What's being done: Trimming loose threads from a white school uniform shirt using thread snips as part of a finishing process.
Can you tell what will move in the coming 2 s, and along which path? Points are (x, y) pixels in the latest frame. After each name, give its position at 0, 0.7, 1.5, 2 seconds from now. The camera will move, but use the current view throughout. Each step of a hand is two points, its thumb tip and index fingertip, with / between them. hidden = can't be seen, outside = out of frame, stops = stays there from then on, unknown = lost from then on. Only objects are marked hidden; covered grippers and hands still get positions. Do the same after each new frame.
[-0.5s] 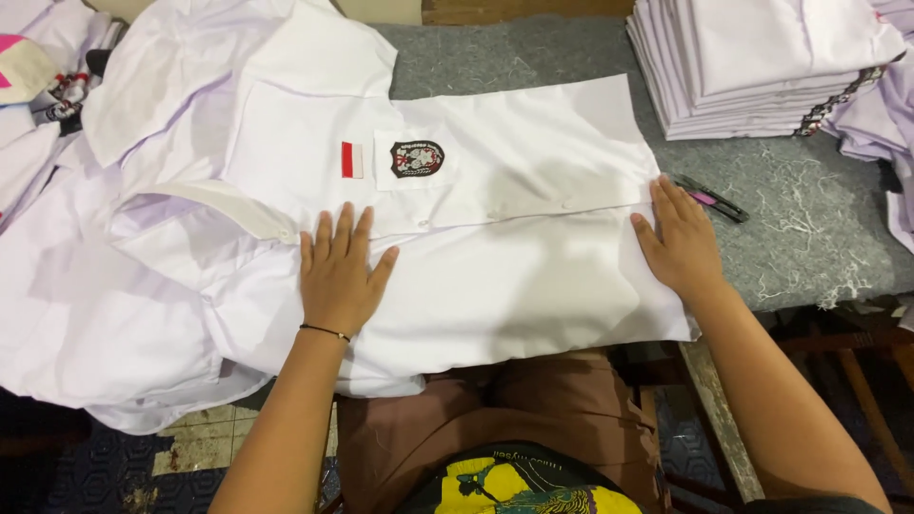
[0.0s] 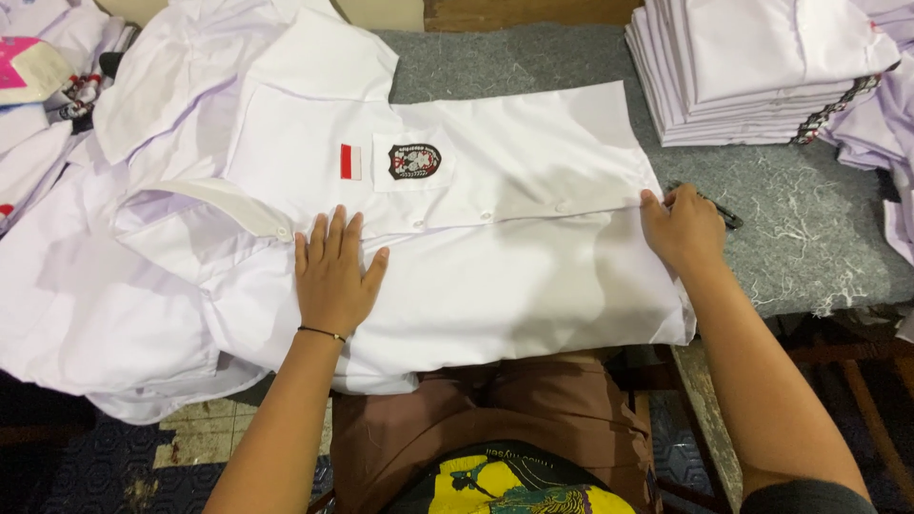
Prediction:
white school uniform shirt with badge and flag patch: (421, 231) (479, 226) (485, 246) (460, 242)
left hand: (386, 250)/(357, 219) (409, 252)/(387, 207) (265, 239)/(264, 217) (277, 255)/(260, 280)
right hand: (641, 195)/(670, 210) (768, 151)/(779, 177) (604, 201)/(602, 188) (348, 242)/(334, 216)

